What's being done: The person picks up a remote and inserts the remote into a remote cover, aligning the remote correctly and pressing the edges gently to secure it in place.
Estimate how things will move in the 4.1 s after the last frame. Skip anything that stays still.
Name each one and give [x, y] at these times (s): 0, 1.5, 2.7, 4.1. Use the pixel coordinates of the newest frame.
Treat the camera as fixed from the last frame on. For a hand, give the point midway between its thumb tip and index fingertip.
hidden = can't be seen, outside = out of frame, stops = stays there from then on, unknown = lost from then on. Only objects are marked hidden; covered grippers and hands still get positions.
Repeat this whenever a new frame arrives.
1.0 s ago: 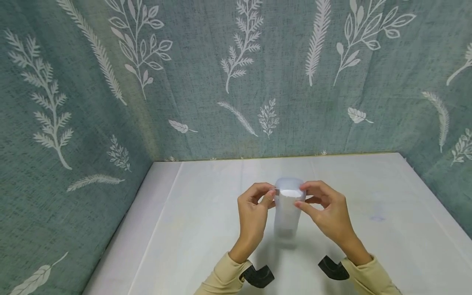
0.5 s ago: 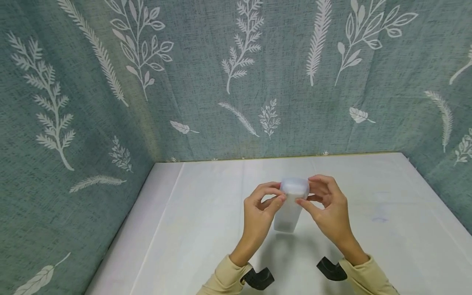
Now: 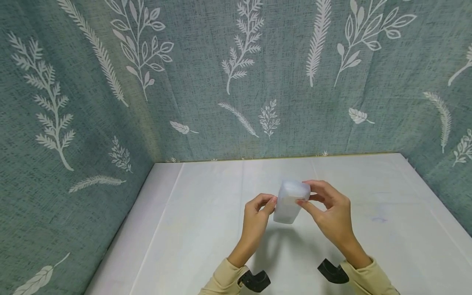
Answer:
white remote in translucent silicone cover: [291, 202] [284, 219] [284, 215] [288, 205]
left hand: [271, 199] [253, 191] [260, 174] [273, 185]
right hand: [294, 194] [293, 235] [289, 224] [291, 208]

